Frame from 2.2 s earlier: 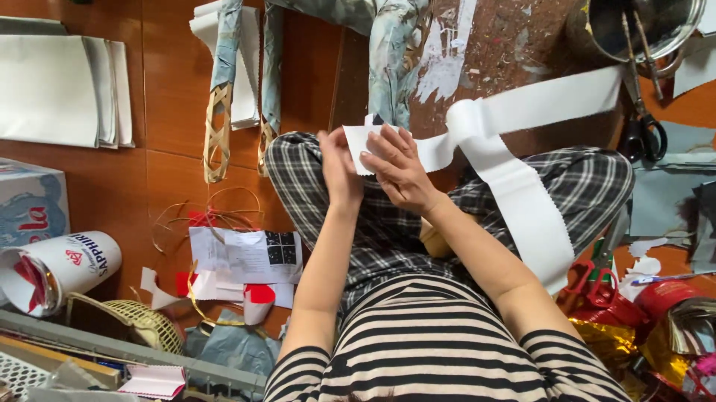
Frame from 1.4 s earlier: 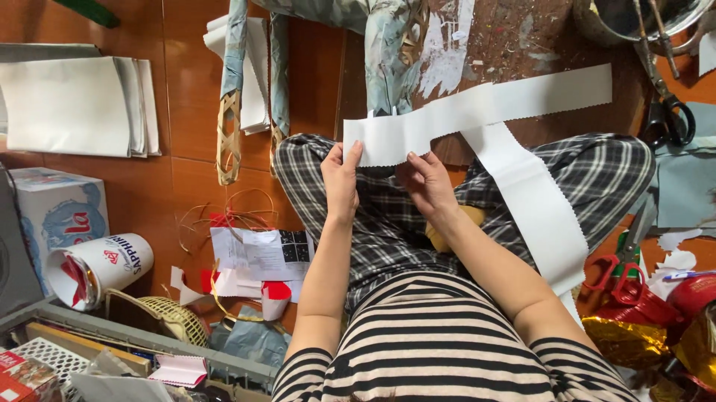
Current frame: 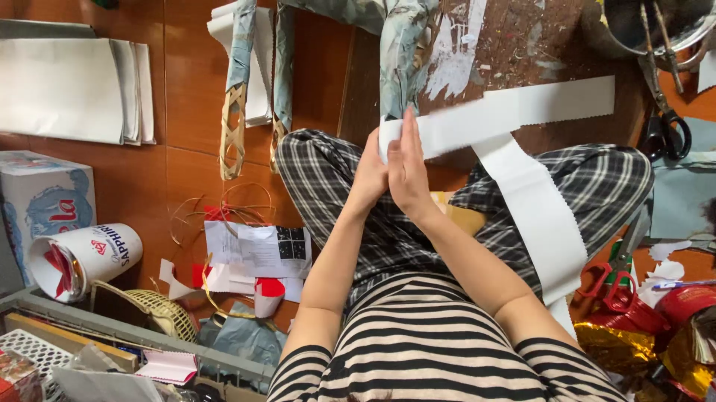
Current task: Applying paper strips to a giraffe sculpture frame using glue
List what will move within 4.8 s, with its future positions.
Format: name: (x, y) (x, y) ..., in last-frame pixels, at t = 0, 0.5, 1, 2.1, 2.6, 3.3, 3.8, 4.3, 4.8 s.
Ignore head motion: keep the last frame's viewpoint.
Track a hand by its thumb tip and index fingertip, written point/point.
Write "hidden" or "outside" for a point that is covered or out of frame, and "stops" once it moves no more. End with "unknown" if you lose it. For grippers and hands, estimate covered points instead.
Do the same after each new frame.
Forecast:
paper-covered bamboo giraffe frame: (333, 13) (340, 23) (337, 24) outside outside outside outside outside outside
long white paper strip: (492, 112) (490, 105) (475, 111) (438, 39) (437, 105) (454, 109) (403, 109) (453, 66) (418, 83)
left hand: (414, 153)/(389, 124) (379, 137)/(392, 121) (383, 137)/(387, 127) (464, 120)/(471, 72) (412, 124)/(389, 113) (420, 139)/(390, 112) (416, 133)/(361, 94) (456, 128)/(440, 83) (421, 105)/(383, 83)
right hand: (395, 140)/(403, 109) (387, 117)/(417, 94) (377, 128)/(382, 128) (384, 135)/(398, 120) (416, 115)/(417, 119) (388, 111)/(391, 113) (381, 105)/(390, 103) (428, 98)/(449, 96) (460, 84)/(459, 82)

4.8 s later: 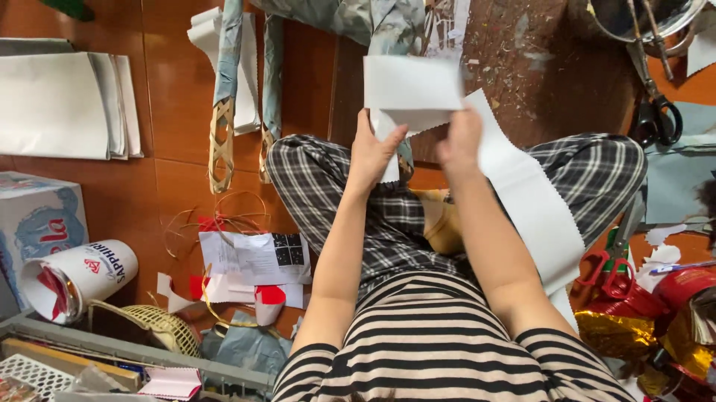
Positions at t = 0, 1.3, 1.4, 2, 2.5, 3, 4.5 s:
paper-covered bamboo giraffe frame: (322, 20) (316, 6) (312, 3) outside outside outside outside
long white paper strip: (408, 100) (340, 72) (352, 50) (408, 85) (400, 93) (396, 87) (394, 114)
left hand: (413, 123)/(374, 101) (341, 72)/(293, 54) (380, 64)/(338, 42) (414, 98)/(392, 82) (412, 102)/(397, 101) (412, 101)/(384, 86) (422, 116)/(370, 69)
right hand: (450, 101)/(449, 98) (363, 119)/(415, 77) (367, 123)/(390, 77) (434, 94)/(434, 106) (368, 162)/(397, 126) (413, 81)/(400, 90) (399, 63)/(389, 72)

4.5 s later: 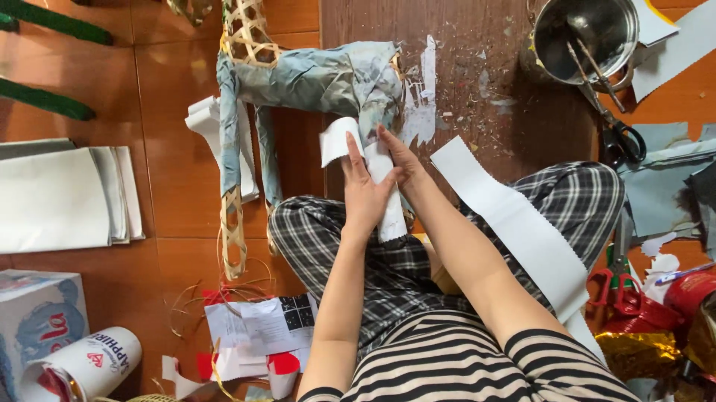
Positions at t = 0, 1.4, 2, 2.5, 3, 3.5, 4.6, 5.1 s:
paper-covered bamboo giraffe frame: (300, 83) (301, 81) (305, 84) (315, 77) (314, 78) (307, 90) (307, 86) (311, 84)
long white paper strip: (378, 170) (376, 158) (387, 169) (392, 187) (392, 159) (393, 171) stops
pair of glue sticks: (593, 74) (593, 74) (593, 74) (599, 72) (578, 81) (394, 140) (431, 167) (609, 51)
left hand: (404, 171)/(350, 136) (398, 165)/(356, 137) (391, 124)/(386, 90) (381, 102)/(376, 83) (369, 107)/(367, 86) (359, 122)/(358, 105) (378, 143)/(364, 104) (357, 115)/(395, 108)
right hand: (376, 125)/(368, 133) (389, 108)/(392, 105) (470, 91)/(466, 80) (570, 100)/(569, 106) (598, 129)/(585, 121) (438, 181)/(419, 158) (457, 196)/(442, 174) (625, 79)/(632, 82)

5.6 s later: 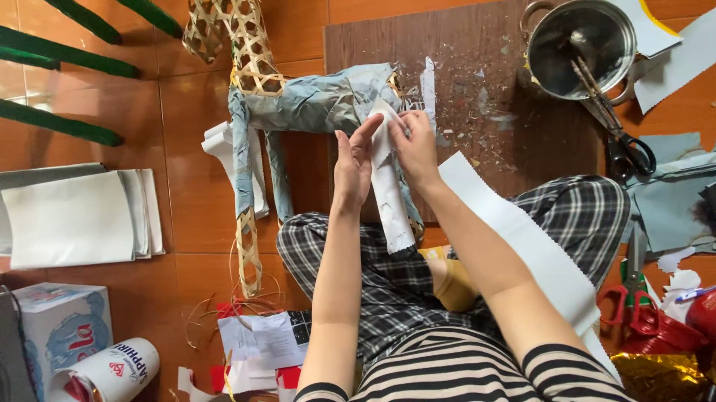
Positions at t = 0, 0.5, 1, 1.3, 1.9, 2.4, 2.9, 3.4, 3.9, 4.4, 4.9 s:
paper-covered bamboo giraffe frame: (304, 105) (303, 103) (300, 101) (297, 100) (310, 107) (324, 99) (306, 89) (386, 76) (440, 60) (421, 56) (406, 45)
long white paper strip: (387, 184) (383, 175) (379, 176) (379, 168) (383, 185) (388, 163) (375, 140) (488, 127) (588, 139) (562, 124) (522, 111)
stack of black paper sheets: (707, 210) (707, 210) (707, 210) (707, 210) (707, 210) (707, 210) (707, 210) (707, 210) (707, 210) (707, 210) outside
left hand: (336, 133)/(381, 114) (386, 180)/(371, 164) (382, 196)/(389, 187) (378, 191)/(397, 195) (251, 274)/(226, 268) (249, 257)/(240, 247) (257, 253)/(243, 242) (323, 249)/(315, 242) (361, 261)/(358, 254) (346, 253)/(354, 237) (328, 245)/(333, 232)
right hand: (381, 130)/(394, 135) (387, 122)/(395, 130) (372, 83)/(379, 54) (408, 64)/(407, 50) (393, 204)/(383, 190) (387, 196)/(388, 178) (381, 171)/(380, 157) (513, 158)/(492, 156) (679, 229)/(680, 229) outside outside

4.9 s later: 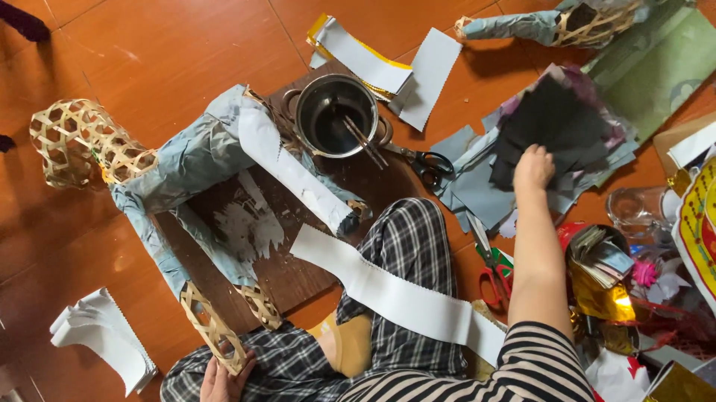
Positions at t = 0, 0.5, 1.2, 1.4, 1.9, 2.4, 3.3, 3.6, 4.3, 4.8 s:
paper-covered bamboo giraffe frame: (188, 162) (196, 161) (205, 168) (205, 168) (205, 168) (205, 168) (219, 253) (220, 253) (236, 250) (232, 252)
long white paper strip: (291, 170) (294, 162) (317, 191) stops
black paper sheet: (548, 132) (526, 147) (359, 293) (326, 326) (321, 345) (275, 359) (263, 341) (269, 338) (294, 323) (274, 334)
stack of black paper sheets: (548, 134) (525, 150) (530, 161) stops
left hand: (222, 361)/(227, 344) (225, 362)/(231, 343) (326, 342)/(328, 318) (326, 340)/(319, 323) (293, 351)/(307, 340) (249, 355)/(271, 342) (261, 321)/(238, 316) (260, 309)/(240, 302) (294, 305)/(268, 294) (263, 309)/(261, 302)
right hand: (535, 150)/(535, 152) (509, 169)/(510, 168) (380, 298)/(368, 279) (341, 320)/(334, 297) (329, 328)/(315, 289) (306, 390)/(284, 378) (258, 315)/(264, 308) (258, 314)/(259, 305) (302, 326)/(308, 317) (284, 322)/(278, 307)

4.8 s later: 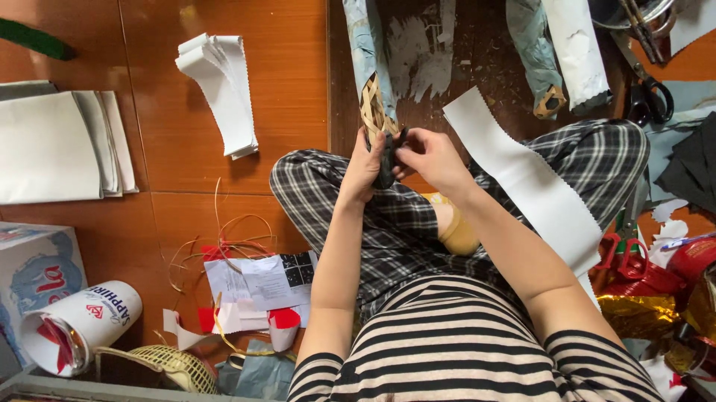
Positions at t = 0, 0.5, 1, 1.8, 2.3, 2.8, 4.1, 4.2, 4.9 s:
paper-covered bamboo giraffe frame: (367, 50) (367, 47) outside outside outside outside outside stops
long white paper strip: (531, 184) (531, 184) (543, 199) (562, 208) outside (663, 111) (533, 138) (515, 137) (468, 151)
black paper sheet: (386, 162) (385, 163) (378, 165) (377, 154) (388, 146) (385, 143) hidden hidden (382, 204)
left hand: (389, 130)/(370, 124) (394, 134)/(369, 116) (381, 118)/(372, 110) (375, 102)/(369, 102) (377, 103)/(382, 96) (379, 103)/(383, 94) (352, 139)/(362, 138) (357, 143)/(357, 149) (354, 177)/(358, 185)
right hand: (396, 156)/(396, 138) (392, 148)/(387, 146) (459, 122)/(467, 105) (542, 106)/(534, 88) outside outside (385, 170)/(369, 156) (386, 180)/(374, 159) (409, 172)/(423, 195)

